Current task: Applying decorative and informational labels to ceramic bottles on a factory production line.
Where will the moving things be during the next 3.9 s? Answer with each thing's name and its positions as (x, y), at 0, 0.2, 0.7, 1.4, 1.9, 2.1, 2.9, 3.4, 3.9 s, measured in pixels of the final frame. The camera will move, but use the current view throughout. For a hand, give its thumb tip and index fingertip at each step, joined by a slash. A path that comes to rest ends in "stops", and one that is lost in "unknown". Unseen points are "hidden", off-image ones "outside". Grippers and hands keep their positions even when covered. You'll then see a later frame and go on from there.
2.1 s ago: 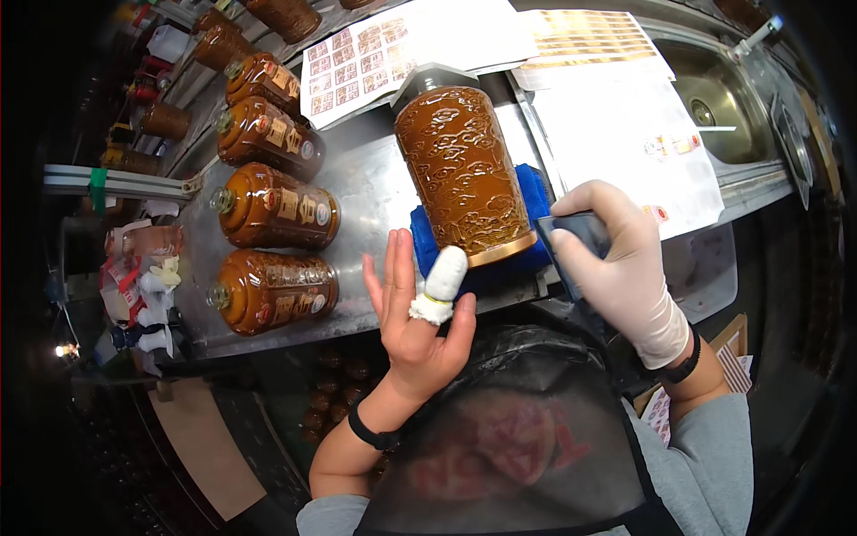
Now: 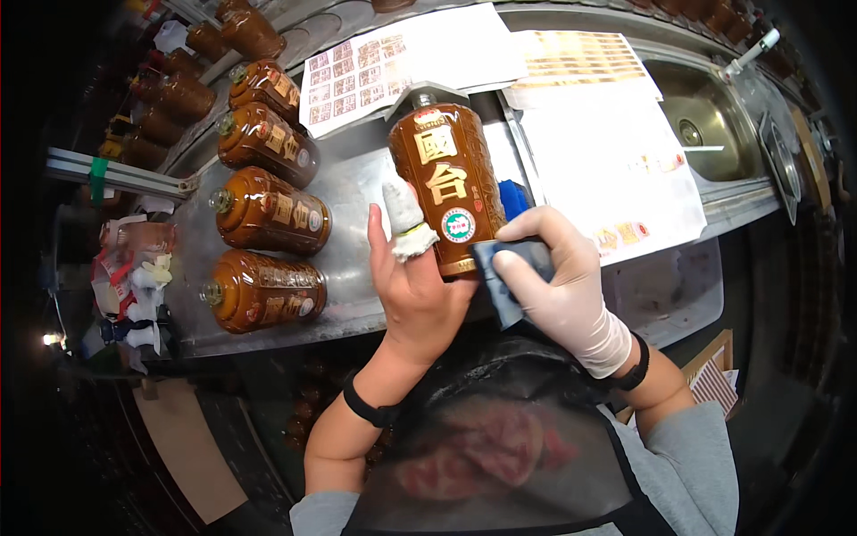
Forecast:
blue-gray squeegee pad: (512, 276) (539, 271) (523, 271) (533, 270) (542, 271) (551, 265) (535, 272) (538, 274) (552, 253)
left hand: (480, 257)/(419, 191) (464, 258)/(401, 196) (464, 259)/(422, 187) (491, 263)/(429, 189) (467, 263)/(413, 205) (465, 269)/(399, 209) (488, 270)/(449, 197) (448, 261)/(400, 209) (455, 288)/(415, 236)
right hand: (514, 253)/(516, 236) (532, 252)/(535, 240) (521, 249)/(523, 231) (525, 247)/(527, 236) (534, 250)/(537, 239) (545, 246)/(548, 231) (533, 247)/(536, 233) (537, 249)/(538, 236) (546, 242)/(550, 225)

